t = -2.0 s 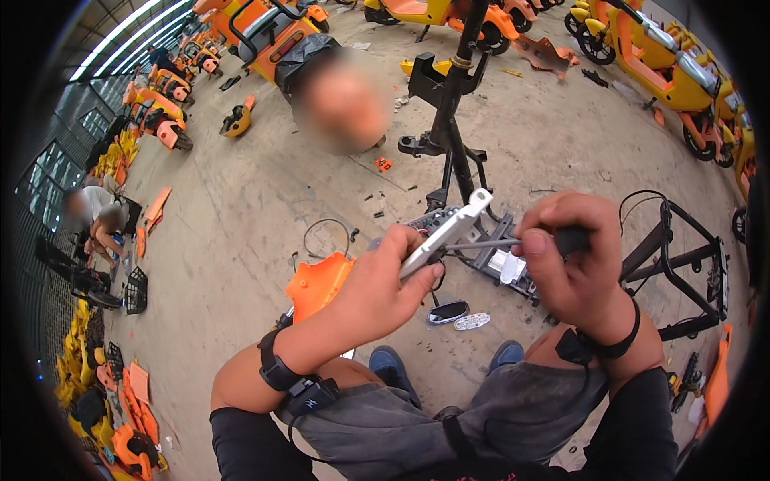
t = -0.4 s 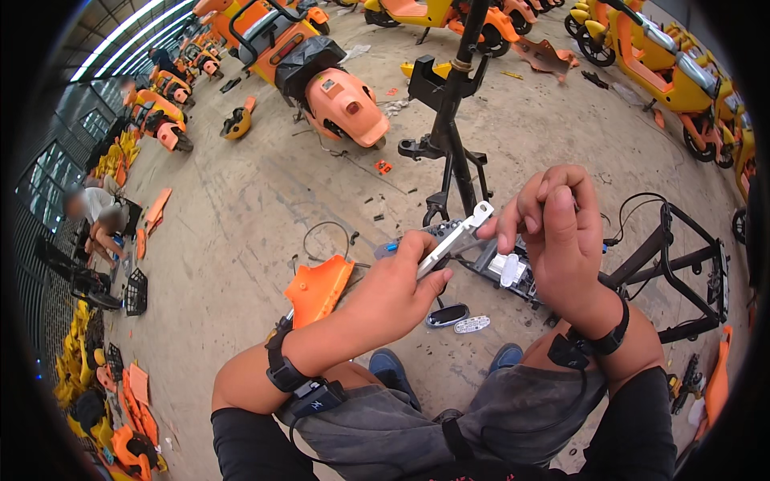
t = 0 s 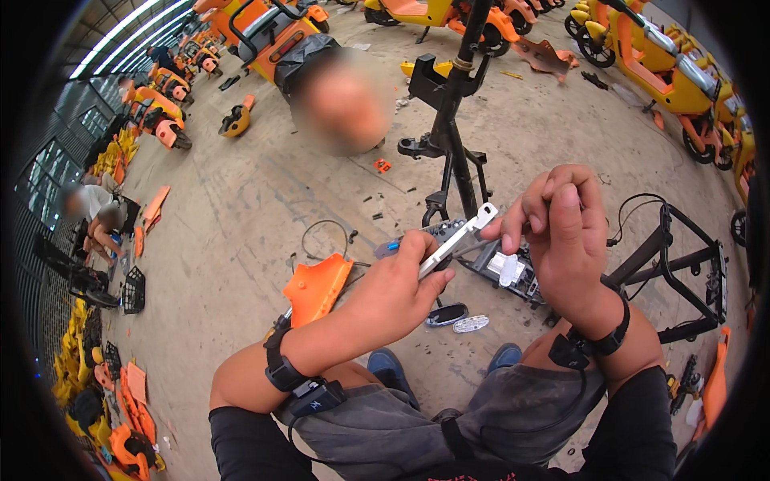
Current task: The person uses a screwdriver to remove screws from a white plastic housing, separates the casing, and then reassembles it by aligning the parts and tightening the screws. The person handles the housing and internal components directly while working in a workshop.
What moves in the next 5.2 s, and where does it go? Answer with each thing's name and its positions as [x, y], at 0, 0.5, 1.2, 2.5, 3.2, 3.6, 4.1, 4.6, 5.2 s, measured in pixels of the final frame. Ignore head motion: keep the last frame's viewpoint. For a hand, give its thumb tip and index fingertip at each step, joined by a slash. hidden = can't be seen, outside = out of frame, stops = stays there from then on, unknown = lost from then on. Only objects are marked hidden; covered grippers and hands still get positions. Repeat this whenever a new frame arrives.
white plastic housing: [454, 243] [448, 250] [432, 231] [435, 255] [427, 216] [415, 214] [410, 226] [423, 239] [419, 236]
black-handled screwdriver: [520, 231] [506, 238] [526, 259] hidden hidden hidden hidden [490, 269] hidden
blue circuit board: [421, 238] [419, 244] [412, 223] hidden [442, 192] [436, 192] [428, 200] [458, 229] [455, 235]
left hand: [451, 276]/[430, 252] [440, 287]/[426, 264] [435, 268]/[415, 244] [436, 277]/[439, 227] [422, 251]/[418, 213] [423, 243]/[413, 207] [409, 240]/[406, 206] [426, 256]/[422, 209] [432, 268]/[414, 210]
right hand: [568, 187]/[546, 195] [565, 176]/[546, 192] [564, 282]/[550, 247] [470, 254]/[463, 214] [459, 232]/[460, 231] [448, 240]/[449, 239] [453, 228]/[449, 210] [454, 237]/[441, 205] [459, 231]/[441, 220]

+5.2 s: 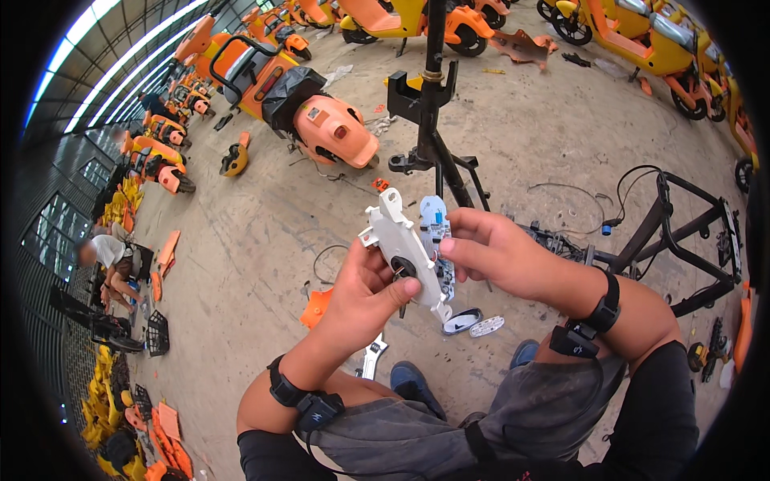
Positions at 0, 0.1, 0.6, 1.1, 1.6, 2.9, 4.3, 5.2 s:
white plastic housing: [405, 253] [405, 251] [406, 253] [406, 256] [404, 251] [368, 246] [335, 268] [341, 252]
black-handled screwdriver: hidden hidden hidden [516, 193] [531, 230] [478, 261] [451, 300] [454, 273]
blue circuit board: [439, 247] [437, 243] [436, 243] [433, 242] [426, 237] [380, 221] [346, 246] [353, 231]
left hand: [420, 282]/[399, 228] [420, 277]/[397, 231] [422, 275]/[398, 233] [421, 281]/[401, 234] [419, 276]/[391, 228] [373, 260]/[360, 222] [363, 287]/[338, 249] [364, 272]/[333, 232]
right hand: [441, 244]/[426, 235] [441, 243]/[428, 234] [445, 245]/[431, 238] [497, 199]/[486, 141] [546, 200]/[566, 171] [484, 274]/[493, 259] [462, 307]/[443, 294] [473, 284]/[456, 264]

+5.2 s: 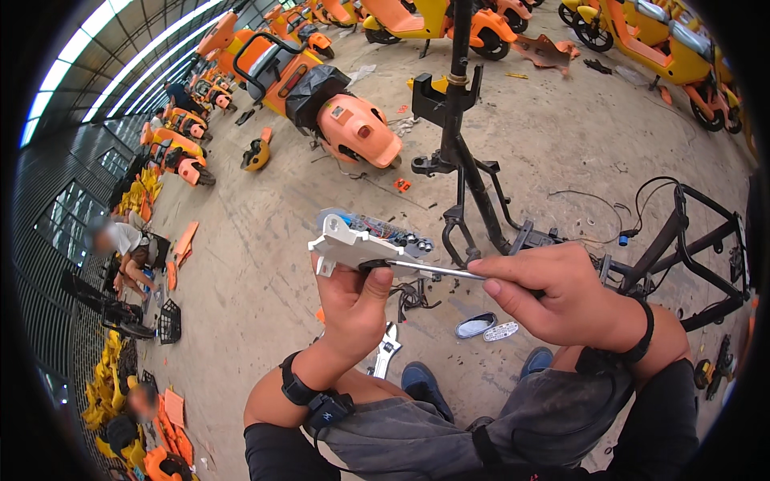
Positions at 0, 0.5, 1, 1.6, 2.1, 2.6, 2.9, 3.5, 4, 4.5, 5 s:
white plastic housing: [365, 250] [392, 247] [425, 231] [397, 242] [386, 246] [378, 245] [371, 253] [371, 251] [380, 256] [408, 263] [406, 265]
black-handled screwdriver: [475, 275] [479, 280] [489, 267] [479, 272] [472, 277] [466, 277] [471, 285] [473, 277] [473, 287] [482, 294] [488, 299]
blue circuit board: [378, 230] [393, 220] [420, 202] [410, 224] [406, 234] [395, 230] [386, 233] [384, 226] [388, 232] [409, 236] [404, 239]
left hand: [387, 270]/[357, 230] [411, 267]/[387, 234] [432, 262]/[413, 230] [409, 251]/[393, 226] [399, 260]/[381, 229] [398, 269]/[375, 233] [397, 277]/[366, 236] [399, 273]/[366, 239] [402, 278]/[370, 245] [422, 290]/[396, 250] [417, 291]/[389, 254]
right hand: [493, 287]/[477, 267] [501, 294]/[486, 271] [521, 287]/[504, 264] [491, 287]/[478, 265] [488, 295]/[472, 271] [494, 294]/[474, 274] [498, 298]/[473, 279] [503, 292]/[477, 275] [503, 301]/[477, 282] [505, 303]/[484, 287] [500, 298]/[480, 296]

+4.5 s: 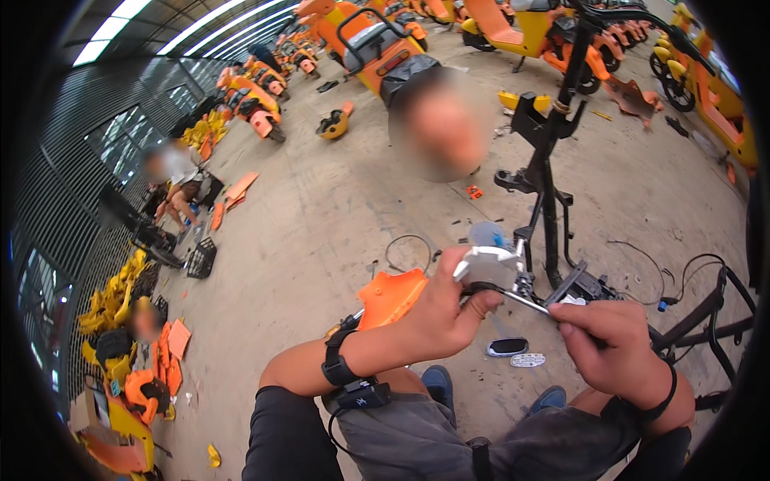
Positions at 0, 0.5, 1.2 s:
right hand: [566, 327]/[555, 308] [564, 322]/[545, 315] [556, 322]/[540, 316]

